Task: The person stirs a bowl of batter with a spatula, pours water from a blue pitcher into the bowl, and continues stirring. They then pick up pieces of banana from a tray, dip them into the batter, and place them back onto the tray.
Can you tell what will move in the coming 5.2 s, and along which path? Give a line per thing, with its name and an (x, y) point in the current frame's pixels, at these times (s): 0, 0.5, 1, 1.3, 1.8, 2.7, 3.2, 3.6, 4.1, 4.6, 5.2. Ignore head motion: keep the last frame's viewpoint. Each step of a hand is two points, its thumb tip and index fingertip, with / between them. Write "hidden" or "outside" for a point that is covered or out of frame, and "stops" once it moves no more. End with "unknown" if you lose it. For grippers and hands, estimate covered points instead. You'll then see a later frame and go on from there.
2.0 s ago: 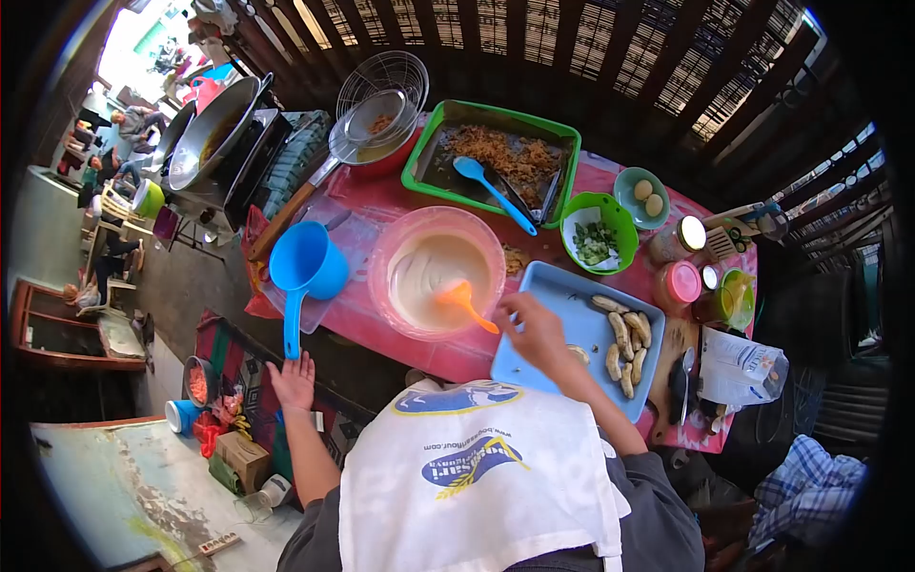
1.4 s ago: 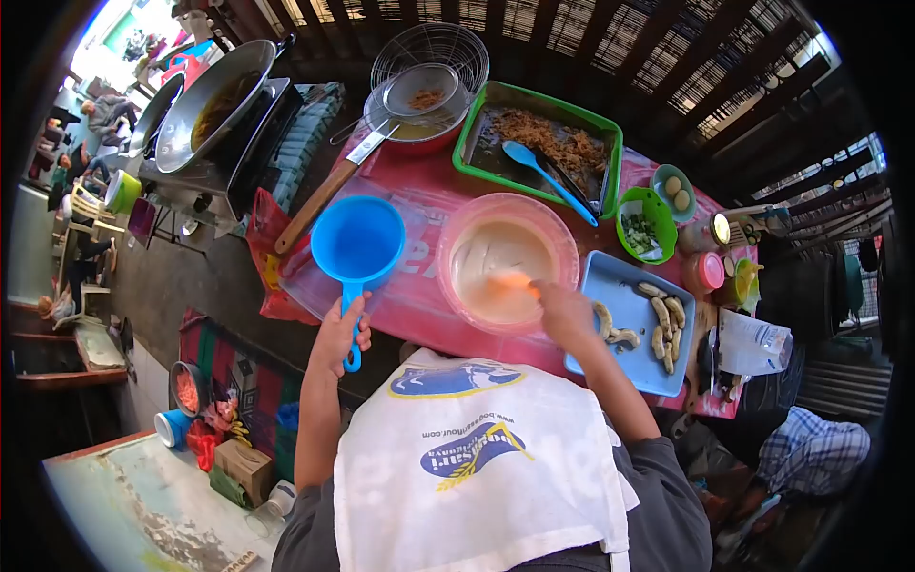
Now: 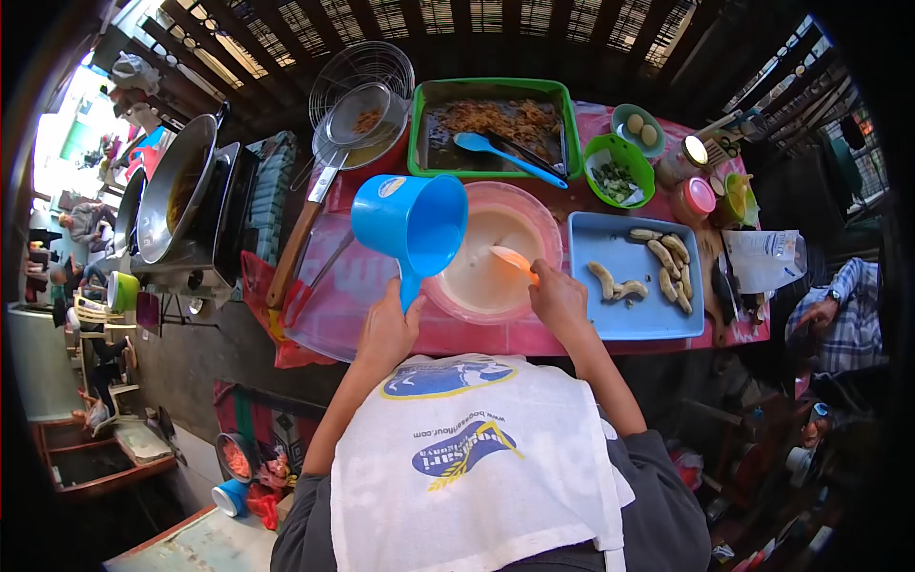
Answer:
blue plastic pitcher with long handle: (410, 226) (409, 226) (369, 239) (367, 244) (370, 246) (387, 239) (387, 235) (376, 236) (369, 239) (382, 240) (387, 234)
orange plastic spatula: (515, 260) (513, 243) (465, 261) (507, 253) (455, 281) (483, 231) (507, 236) (468, 221) (453, 279) (485, 275) (489, 257)
left hand: (419, 300)/(406, 286) (418, 300)/(403, 283) (378, 302)/(376, 304) (374, 307)/(370, 315) (374, 311)/(371, 315) (391, 307)/(387, 303) (390, 304)/(385, 298) (382, 303)/(377, 298) (373, 305)/(366, 302) (391, 310)/(380, 295) (396, 310)/(380, 286)
right hand: (538, 288)/(539, 272) (544, 263)/(540, 254) (503, 267)/(490, 262) (540, 281)/(537, 265) (502, 290)/(484, 279) (525, 249)/(514, 239) (541, 267)/(534, 249) (504, 248)/(494, 225) (504, 287)/(489, 282) (521, 286)/(516, 275) (529, 269)/(524, 259)

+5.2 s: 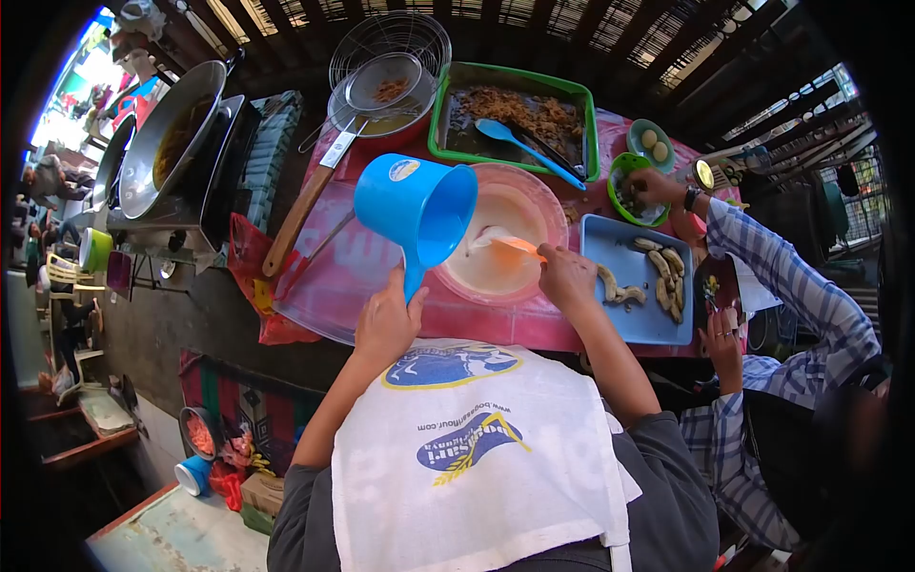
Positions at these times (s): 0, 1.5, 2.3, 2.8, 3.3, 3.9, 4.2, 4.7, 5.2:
blue plastic pitcher with long handle: (415, 210) (346, 239) stops
orange plastic spatula: (516, 247) (494, 233) (514, 208) (461, 208) (457, 235) (478, 264) (460, 217) (467, 210) (443, 228)
left hand: (421, 292)/(405, 265) (339, 300)/(360, 289) (448, 290)/(437, 273) (429, 263)/(419, 243) (416, 243)/(411, 223) (427, 266)/(418, 248) (423, 253)/(415, 237) (448, 279)/(433, 264) (422, 260)/(409, 241)
right hand: (551, 265)/(545, 254) (529, 257)/(517, 244) (546, 231)/(539, 219) (500, 229)/(484, 211) (497, 242)/(479, 238) (514, 261)/(499, 260) (496, 218)/(482, 207) (505, 216)/(495, 206) (491, 230)/(475, 224)

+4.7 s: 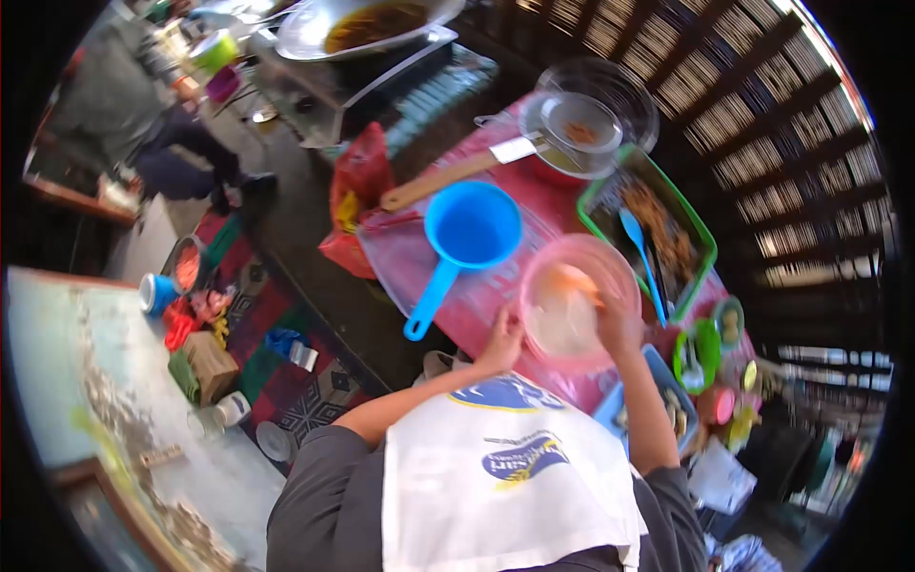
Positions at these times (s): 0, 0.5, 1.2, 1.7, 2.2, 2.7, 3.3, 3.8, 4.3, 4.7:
orange plastic spatula: (578, 282) (552, 282) (595, 341) (579, 358) (584, 343) (588, 299) (597, 319) (579, 325) (606, 292) (607, 305)
left hand: (522, 322)/(518, 301) (516, 294)/(517, 270) (523, 316)/(513, 288) (516, 313)/(511, 285) (507, 316)/(506, 314) (505, 390)/(511, 388) (516, 347)/(516, 347) (525, 344)/(529, 348) (514, 335)/(505, 306) (517, 334)/(508, 301)
right hand: (602, 309)/(600, 296) (586, 313)/(577, 299) (595, 364)/(595, 356) (582, 364)/(579, 359) (587, 347)/(583, 343) (599, 332)/(597, 321) (609, 356)/(606, 343) (598, 354)/(601, 341) (605, 323)/(611, 309) (613, 342)/(616, 329)

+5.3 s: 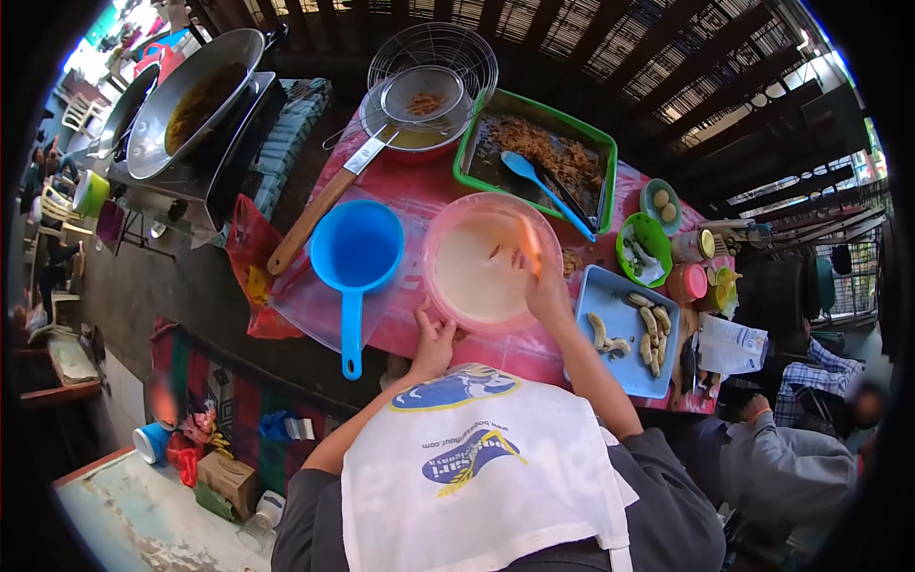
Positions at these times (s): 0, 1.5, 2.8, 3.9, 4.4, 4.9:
orange plastic spatula: (529, 240) (515, 280) (523, 288) stops
left hand: (450, 320)/(429, 296) (437, 305)/(430, 286) (554, 357)/(539, 369) (673, 387)/(672, 386) (668, 335)/(668, 333) (712, 346)/(713, 338)
right hand: (533, 275)/(536, 250) (545, 299)/(540, 285) (571, 381)/(568, 373) (726, 385)/(719, 375) (779, 384)/(777, 386) (785, 402)/(783, 399)

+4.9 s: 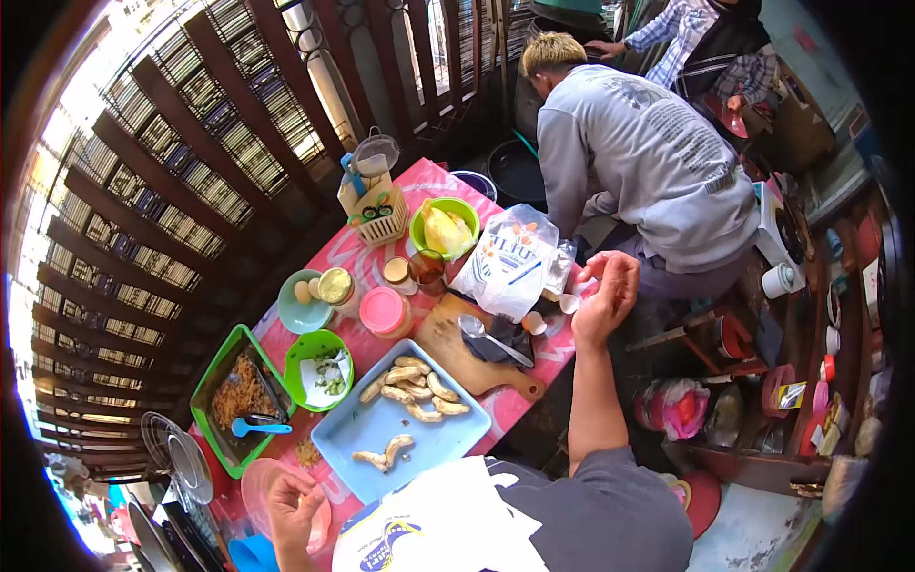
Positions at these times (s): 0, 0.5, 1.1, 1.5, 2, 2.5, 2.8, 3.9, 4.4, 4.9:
orange plastic spatula: (302, 504) (302, 504) (302, 504) (302, 504) (302, 504) (302, 504) (302, 504) (302, 504) (283, 497) (267, 500)
left hand: (321, 493)/(310, 491) (287, 569)/(310, 537) unknown
right hand: (613, 259)/(605, 259) (675, 250)/(673, 247) (670, 320)/(664, 320) (654, 313)/(648, 314) (656, 212)/(657, 210) (550, 286)/(544, 284) (493, 329)/(490, 325) (332, 515)/(336, 515) (289, 503)/(283, 498) (271, 509)/(263, 505)

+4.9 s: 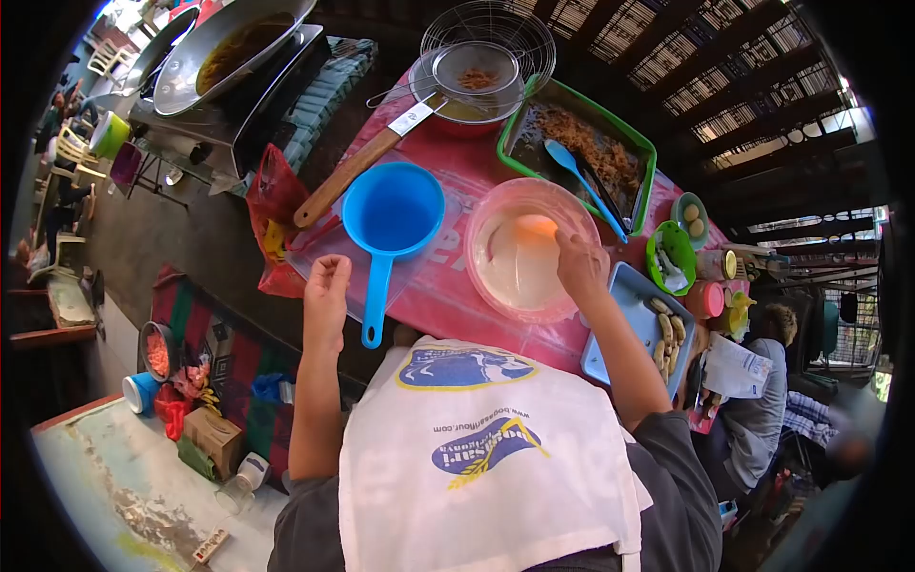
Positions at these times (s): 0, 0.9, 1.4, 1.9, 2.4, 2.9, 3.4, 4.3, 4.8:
blue plastic pitcher with long handle: (392, 216) (409, 208) (421, 202) (417, 198) (419, 186) stops
orange plastic spatula: (539, 229) (508, 265) (545, 234) (505, 237) (548, 268) (512, 279) (545, 235) (533, 282) (554, 251)
left hand: (344, 262)/(345, 262) (408, 252)/(415, 260) (421, 252)/(424, 260) (420, 251)/(423, 258) (420, 242)/(422, 248) (417, 236)/(422, 243) stops
right hand: (566, 253)/(557, 235) (544, 284)/(534, 268) (566, 266)/(565, 251) (543, 256)/(533, 242) (578, 287)/(571, 278) (550, 293)/(541, 278) (565, 251)/(563, 242) (561, 283)/(561, 283) (579, 276)/(573, 262)

